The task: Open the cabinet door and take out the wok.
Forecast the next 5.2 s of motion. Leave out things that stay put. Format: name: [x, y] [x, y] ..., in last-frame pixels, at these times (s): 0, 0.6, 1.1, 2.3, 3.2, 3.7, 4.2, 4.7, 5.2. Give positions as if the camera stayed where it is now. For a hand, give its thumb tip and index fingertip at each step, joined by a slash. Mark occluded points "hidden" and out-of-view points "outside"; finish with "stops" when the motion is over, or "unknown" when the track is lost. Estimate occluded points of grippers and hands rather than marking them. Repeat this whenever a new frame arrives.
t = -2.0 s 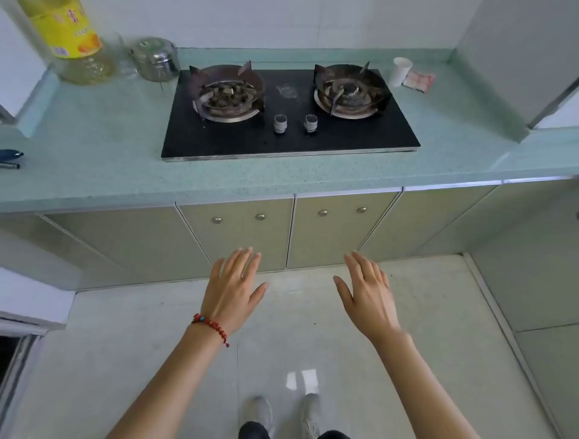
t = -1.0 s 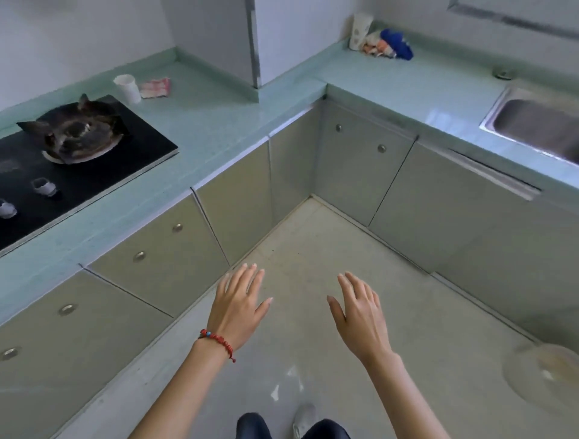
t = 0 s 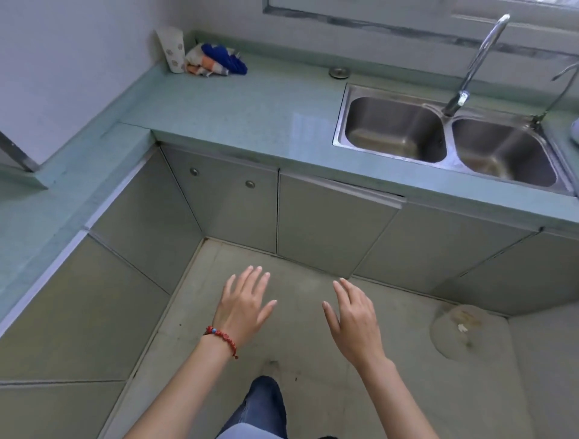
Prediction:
olive cabinet door with silver trim: [83, 317] [83, 317] [83, 317] [83, 317] [87, 307] [92, 316] [87, 317] [87, 326] [90, 334]
olive cabinet door with silver trim: [149, 217] [149, 217] [149, 217] [149, 217] [153, 216] [170, 213] [172, 211] [176, 209] [184, 202]
left hand: [273, 289]/[261, 288] [236, 219]/[228, 231] [211, 232]/[197, 241] [92, 237]/[87, 244] [93, 230]/[84, 231] [104, 237]/[107, 242] [106, 237]/[108, 243] [121, 248]/[124, 258] [134, 264]/[134, 273]
right hand: [328, 292]/[333, 294] [276, 204]/[285, 210] [233, 197]/[233, 195] [108, 212]/[107, 213] [94, 216]/[87, 211] [116, 224]/[122, 220] [118, 224]/[125, 221] [142, 222]/[147, 215] [174, 212]/[176, 208]

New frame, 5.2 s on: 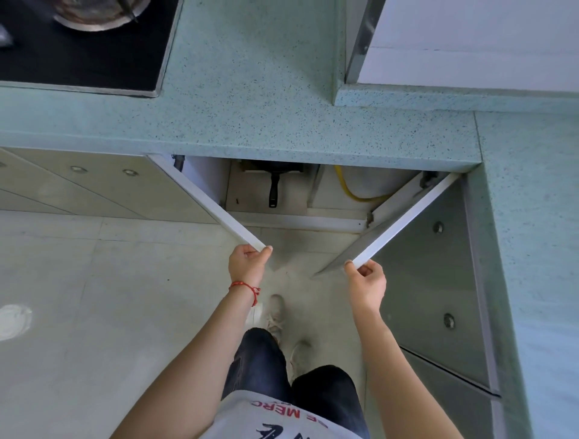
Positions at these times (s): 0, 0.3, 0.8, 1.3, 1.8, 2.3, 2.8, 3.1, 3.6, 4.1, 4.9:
olive cabinet door with silver trim: [215, 214] [214, 216] [208, 221] [201, 229] [195, 238] [204, 229] stops
olive cabinet door with silver trim: [387, 226] [393, 231] [395, 241] [400, 247] [407, 247] [365, 243] stops
left hand: [270, 244]/[260, 249] [257, 258]/[249, 261] [240, 275]/[234, 275] [210, 296]/[205, 296] [167, 315]/[167, 315] [202, 335]/[199, 318] [232, 306]/[225, 286] [244, 273]/[239, 256] [251, 229]/[245, 219] [266, 216]/[261, 201] [267, 199]/[264, 195]
right hand: [350, 262]/[354, 267] [369, 282]/[373, 286] [396, 306]/[404, 322] [416, 322]/[417, 340] [408, 347]/[421, 340] [292, 342]/[300, 329] [282, 304]/[295, 283] [285, 277]/[297, 266] [279, 229]/[289, 225] [279, 213]/[286, 206] [272, 201]/[278, 195]

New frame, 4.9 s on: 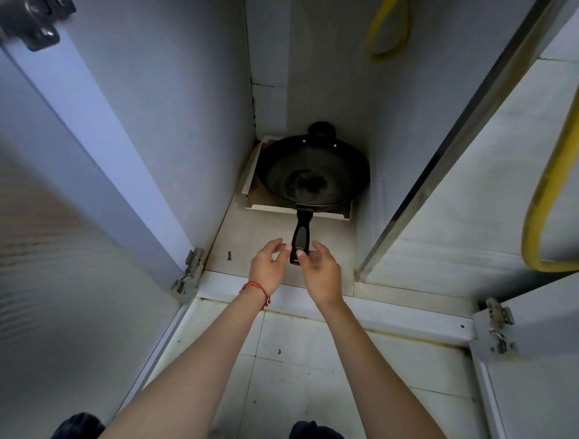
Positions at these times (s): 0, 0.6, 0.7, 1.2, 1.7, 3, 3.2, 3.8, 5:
black wok with long handle: [312, 172] [312, 188] [310, 191] [308, 190] [307, 190] [307, 185] [304, 182] [301, 61] hidden
left hand: [288, 244]/[282, 237] [297, 257]/[295, 254] [301, 257]/[301, 256] [310, 256]/[309, 259] [314, 256]/[314, 262] [320, 262]/[322, 264] [319, 274]/[321, 276] [340, 348]/[355, 360] unknown
right hand: [298, 249]/[311, 241] [304, 278]/[306, 267] [305, 285]/[306, 274] [302, 270]/[298, 272] [298, 272]/[298, 275] [302, 286]/[299, 295] [301, 301]/[300, 314] outside unknown

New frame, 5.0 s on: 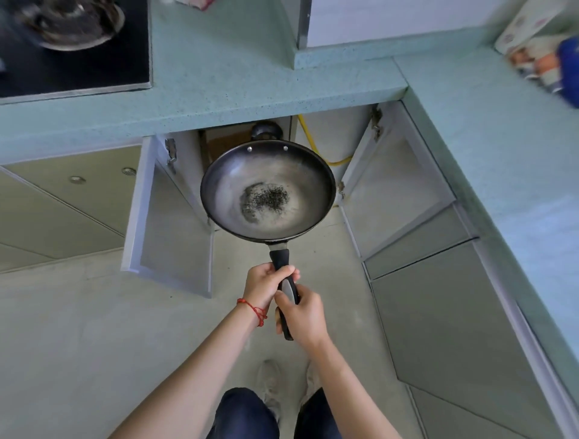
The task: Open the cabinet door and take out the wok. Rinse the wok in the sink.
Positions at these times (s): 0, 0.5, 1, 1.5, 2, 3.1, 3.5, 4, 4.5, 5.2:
black wok with long handle: [269, 191] [322, 212] [454, 224] outside outside outside outside outside outside outside
left hand: [291, 269]/[295, 272] [338, 306]/[345, 314] [438, 345]/[446, 355] outside outside outside outside outside outside outside
right hand: [280, 297]/[282, 307] [329, 345]/[335, 366] [430, 400]/[439, 422] outside outside outside outside outside outside outside

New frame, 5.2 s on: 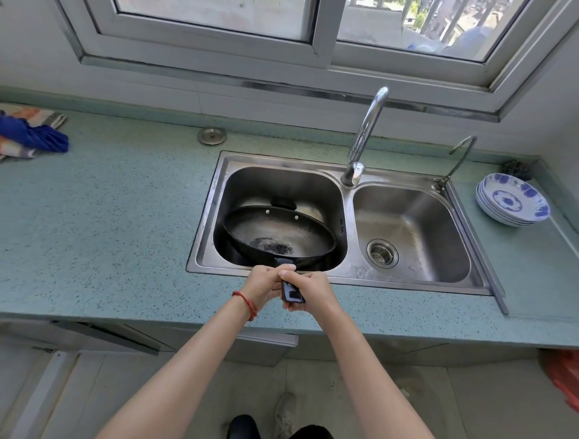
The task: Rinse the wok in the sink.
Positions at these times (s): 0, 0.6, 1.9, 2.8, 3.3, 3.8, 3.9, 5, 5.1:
black wok with long handle: [280, 235] [280, 233] [303, 217] [303, 216] [300, 220] [283, 226] stops
right hand: [278, 273]/[281, 288] [314, 255]/[311, 255] [352, 180]/[347, 183] [347, 172]/[342, 176] [347, 176]/[343, 184] [334, 222]/[331, 225] [323, 233]/[319, 237] [282, 273]/[283, 281] [281, 276]/[285, 281]

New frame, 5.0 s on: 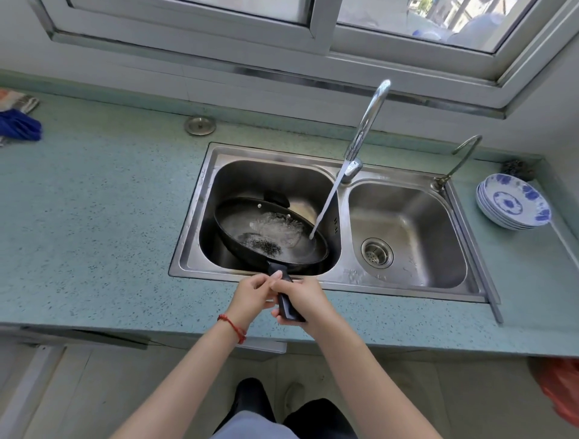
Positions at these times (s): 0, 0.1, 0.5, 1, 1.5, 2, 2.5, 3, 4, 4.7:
black wok with long handle: [271, 234] [271, 235] [272, 231] [274, 222] [272, 214] [269, 200] [257, 188] [277, 201] [276, 223] [299, 220]
left hand: [280, 272]/[280, 289] [278, 273]/[276, 292] [280, 271]/[285, 290] [305, 275]/[312, 290] [310, 284]/[314, 294] [315, 278]/[314, 286] [308, 277]/[309, 288] [312, 277]/[311, 287] [312, 274]/[315, 288] [328, 273]/[326, 282]
right hand: [269, 284]/[270, 292] [268, 287]/[272, 293] [277, 292]/[278, 297] [295, 313]/[296, 314] [302, 324]/[298, 320] [309, 324]/[302, 316] [306, 322]/[310, 327] [304, 331]/[295, 324] [305, 321]/[304, 323] [316, 313]/[315, 315]

